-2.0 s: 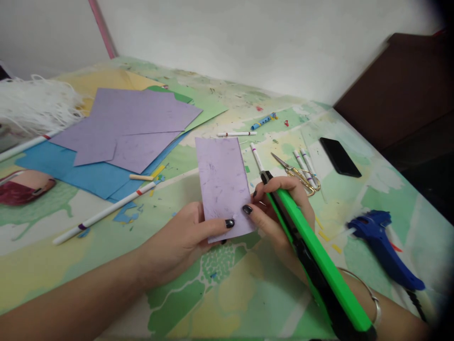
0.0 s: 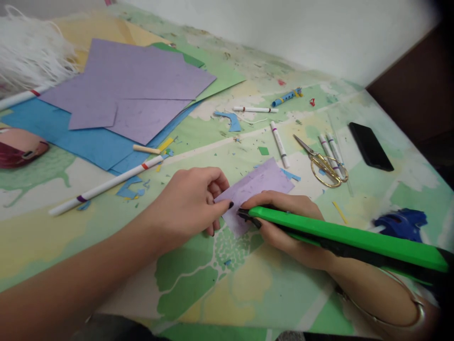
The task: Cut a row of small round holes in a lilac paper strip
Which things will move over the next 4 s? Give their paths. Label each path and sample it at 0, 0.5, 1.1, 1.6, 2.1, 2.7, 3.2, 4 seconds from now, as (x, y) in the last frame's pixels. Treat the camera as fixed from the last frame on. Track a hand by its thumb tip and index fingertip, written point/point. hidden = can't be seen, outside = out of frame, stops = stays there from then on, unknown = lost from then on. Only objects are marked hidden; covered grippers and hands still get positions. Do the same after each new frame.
green utility knife: (342, 242) (341, 241) (340, 242) (340, 246) (340, 243) (336, 241) (340, 240) (353, 254)
left hand: (228, 206)/(230, 199) (228, 206)/(230, 199) (229, 205)/(229, 200) (228, 205)/(229, 199) (229, 204)/(230, 199) (230, 204)/(229, 199) (230, 205)/(229, 200) (244, 216)/(237, 195)
right hand: (261, 218)/(245, 213) (261, 218)/(246, 213) (261, 217)/(246, 212) (259, 219)/(243, 214) (259, 219)/(246, 214) (259, 219)/(245, 215) (265, 221)/(245, 215) (278, 220)/(264, 188)

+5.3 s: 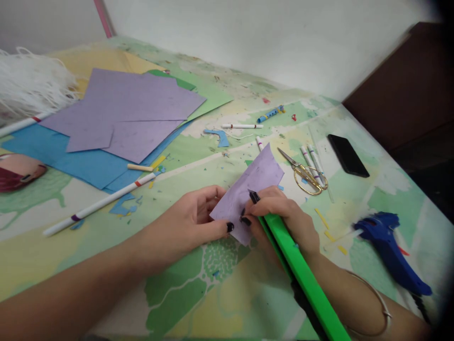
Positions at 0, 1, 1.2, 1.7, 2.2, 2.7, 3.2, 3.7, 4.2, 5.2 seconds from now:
lilac paper strip: (248, 192) (248, 201) (246, 190) (244, 172) (222, 149) (237, 150) (248, 142) (234, 135) (243, 135) (244, 138)
green utility knife: (297, 275) (297, 278) (319, 263) (326, 250) (253, 224) stops
gold-handled scissors: (302, 172) (302, 172) (302, 172) (302, 172) (302, 172) (302, 172) (324, 167) (287, 232) (282, 229) (282, 227)
left hand: (237, 227)/(237, 212) (239, 215)/(240, 211) (235, 216)/(232, 206) (220, 196)/(212, 187) (213, 180)/(191, 166) (217, 189)/(193, 171) (214, 188)/(194, 170) (215, 189)/(198, 175) (223, 199)/(207, 183) (225, 208)/(212, 180)
right hand: (251, 214)/(252, 220) (250, 224)/(250, 231) (254, 221)/(270, 201) (277, 191)/(294, 176) (278, 192)/(266, 169) (307, 182)/(307, 174) (317, 169)/(315, 156) (284, 249)/(266, 253) (275, 234)/(264, 254) (288, 226)/(272, 258)

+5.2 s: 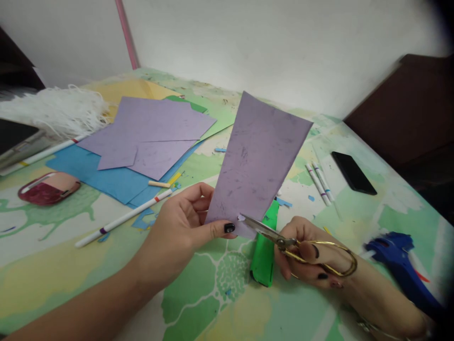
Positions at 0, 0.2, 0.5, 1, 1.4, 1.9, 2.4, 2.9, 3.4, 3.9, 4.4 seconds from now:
lilac paper strip: (256, 163) (259, 163) (263, 164) (257, 167) (247, 176) (239, 183) (240, 187) (241, 187) (241, 182) (239, 189) (239, 190)
gold-handled scissors: (294, 246) (294, 247) (294, 249) (294, 247) (297, 238) (275, 231) (274, 233) (275, 235) (278, 231) stops
left hand: (241, 227)/(227, 199) (239, 229)/(229, 195) (239, 229)/(232, 197) (238, 230)/(232, 198) (238, 221)/(230, 197) (237, 218)/(230, 198) (235, 225)/(227, 202) (235, 223)/(228, 201) stops
right hand: (299, 246)/(284, 278) (300, 246)/(287, 282) (303, 247)/(289, 284) (303, 241)/(292, 284) (296, 249)/(279, 262) (276, 232)/(275, 231) (276, 230)/(270, 219) (280, 229)/(273, 219) (280, 227)/(275, 216) (282, 226)/(279, 219) (284, 225)/(281, 219)

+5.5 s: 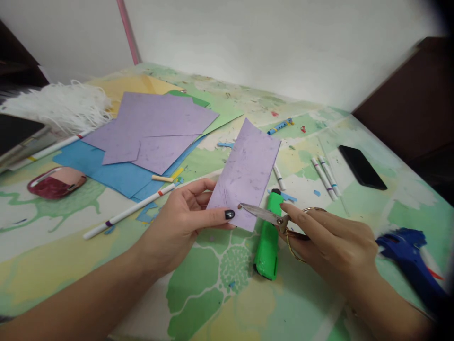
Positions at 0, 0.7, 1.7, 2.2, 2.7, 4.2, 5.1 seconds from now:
lilac paper strip: (244, 175) (243, 181) (244, 184) (240, 180) (202, 159) (298, 214) (240, 205)
gold-handled scissors: (284, 225) (285, 224) (283, 224) (298, 207) (305, 210) (323, 231) (295, 237)
left hand: (237, 214)/(232, 189) (238, 211)/(233, 189) (237, 209)/(234, 191) (238, 213)/(237, 177) (184, 157)/(172, 185) (260, 186)/(302, 197) (217, 221)/(252, 215)
right hand: (293, 218)/(287, 211) (290, 217)/(287, 211) (286, 219)/(285, 212) (283, 208)/(287, 208) (287, 210)/(287, 206) (295, 234)/(301, 236) (285, 237)/(289, 228)

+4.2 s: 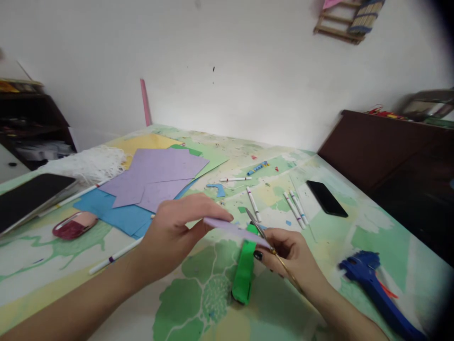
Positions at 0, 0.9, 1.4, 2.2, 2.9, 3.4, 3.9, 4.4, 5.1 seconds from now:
lilac paper strip: (236, 232) (212, 232) (212, 230) (214, 234) (214, 235) (217, 246) (217, 242) stops
gold-handled scissors: (273, 250) (259, 259) (260, 260) (260, 258) (260, 258) (258, 263) (258, 262) stops
left hand: (217, 217)/(237, 223) (195, 243)/(220, 239) (199, 241)/(224, 235) (201, 245)/(212, 237) (201, 246)/(214, 238) (206, 254)/(219, 244) (203, 249)/(218, 243) (202, 248)/(217, 242) (205, 245)/(220, 243)
right hand: (254, 253)/(261, 257) (253, 260)/(255, 252) (268, 251)/(259, 251) (262, 249)/(259, 246) (252, 260)/(256, 249) (248, 275)/(252, 255) (250, 269)/(255, 252) (257, 256)/(257, 250) (252, 263)/(254, 248)

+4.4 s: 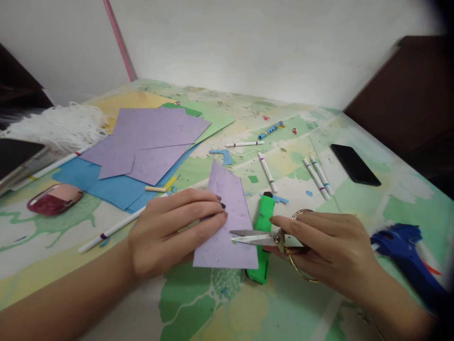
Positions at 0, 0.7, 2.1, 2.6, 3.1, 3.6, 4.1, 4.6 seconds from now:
lilac paper strip: (226, 219) (228, 223) (228, 225) (230, 227) (230, 229) (227, 218) (225, 211) (225, 208)
left hand: (207, 231)/(228, 221) (211, 226)/(231, 223) (217, 236)/(230, 225) (214, 239)/(231, 229) (218, 241)/(234, 227) (206, 228)/(229, 222) stops
right hand: (277, 234)/(278, 228) (273, 244)/(275, 227) (279, 235)/(280, 229) (275, 242)/(275, 229) (273, 249)/(275, 231) (274, 245)/(276, 229) (277, 236)/(278, 223) (278, 234)/(278, 224)

